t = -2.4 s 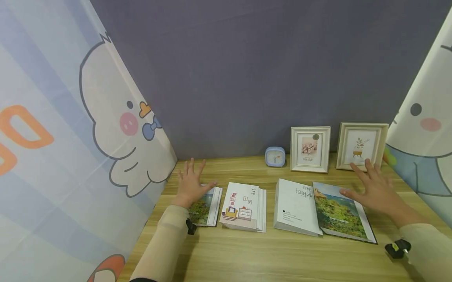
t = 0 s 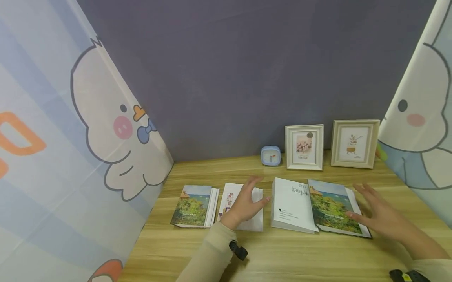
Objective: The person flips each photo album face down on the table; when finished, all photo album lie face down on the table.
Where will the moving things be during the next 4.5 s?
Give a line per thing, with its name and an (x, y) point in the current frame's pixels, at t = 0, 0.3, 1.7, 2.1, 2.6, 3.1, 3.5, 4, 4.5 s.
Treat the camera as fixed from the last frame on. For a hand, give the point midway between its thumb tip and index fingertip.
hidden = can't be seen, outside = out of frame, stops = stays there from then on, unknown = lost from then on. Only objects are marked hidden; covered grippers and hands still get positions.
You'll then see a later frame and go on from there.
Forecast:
left hand: (268, 190) (280, 193) (312, 203) (315, 206) (320, 208) (322, 208) (321, 205) (322, 204) (325, 200)
right hand: (356, 201) (352, 208) (347, 222) (347, 222) (347, 222) (347, 221) (346, 220) (345, 218) (344, 214)

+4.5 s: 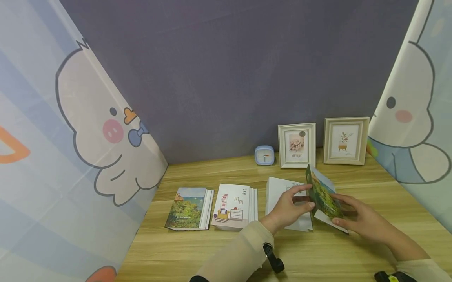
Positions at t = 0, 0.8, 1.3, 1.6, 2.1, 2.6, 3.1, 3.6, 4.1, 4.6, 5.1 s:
green landscape-cover photo album: (326, 197) (323, 195) (328, 194) (330, 194) (332, 196) (334, 199) (337, 201) (340, 203) (341, 205) stops
left hand: (318, 198) (322, 198) (326, 202) (329, 206) (331, 212) (330, 217) (332, 219) (335, 222) stops
right hand: (337, 211) (334, 203) (343, 197) (347, 196) (355, 198) (360, 203) (364, 208) (369, 216) (374, 222) (374, 224) (372, 220)

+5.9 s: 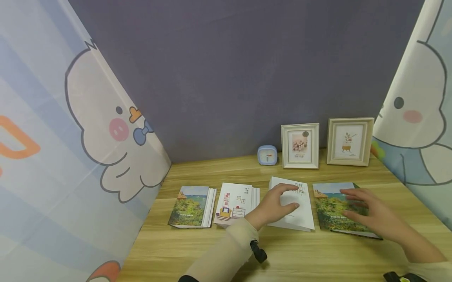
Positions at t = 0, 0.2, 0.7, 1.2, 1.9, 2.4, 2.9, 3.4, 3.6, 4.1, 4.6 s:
left hand: (302, 199) (290, 196) (274, 196) (268, 201) (270, 212) (273, 215) (276, 216) (277, 213) (276, 212) (273, 210) (269, 206)
right hand: (347, 206) (338, 204) (320, 206) (306, 206) (291, 214) (291, 219) (291, 218) (291, 216) (290, 216) (290, 213) (290, 211)

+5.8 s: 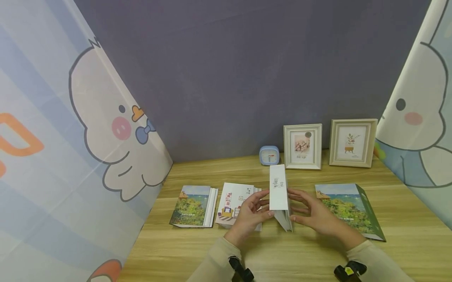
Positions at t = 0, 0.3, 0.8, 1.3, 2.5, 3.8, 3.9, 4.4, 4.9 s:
white photo album with black lettering: (280, 196) (281, 195) (284, 195) (285, 195) (289, 197) (289, 199) (288, 199) (286, 202) (285, 203)
left hand: (272, 205) (274, 206) (278, 205) (282, 206) (284, 212) (283, 217) (283, 217) stops
right hand: (291, 207) (292, 206) (295, 203) (298, 200) (303, 200) (307, 208) (307, 209) (305, 212) (305, 213)

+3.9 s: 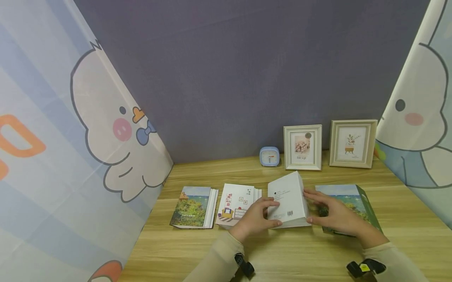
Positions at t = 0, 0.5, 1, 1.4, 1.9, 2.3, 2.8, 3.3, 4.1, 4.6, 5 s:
right hand: (307, 210) (305, 212) (306, 214) (306, 214) (307, 214) (307, 214) (311, 209) (301, 201) (273, 202) (257, 208) (249, 214)

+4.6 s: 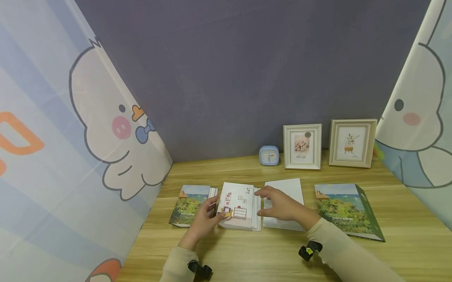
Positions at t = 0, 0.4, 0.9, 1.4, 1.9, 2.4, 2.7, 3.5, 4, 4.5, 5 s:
white photo album with room illustration: (238, 206) (238, 206) (238, 206) (238, 205) (238, 205) (239, 204) (238, 202) (237, 200) (235, 198) stops
right hand: (257, 207) (249, 213) (245, 219) (245, 221) (245, 223) (245, 223) (244, 220) (241, 216) (238, 212) (237, 211) (237, 206)

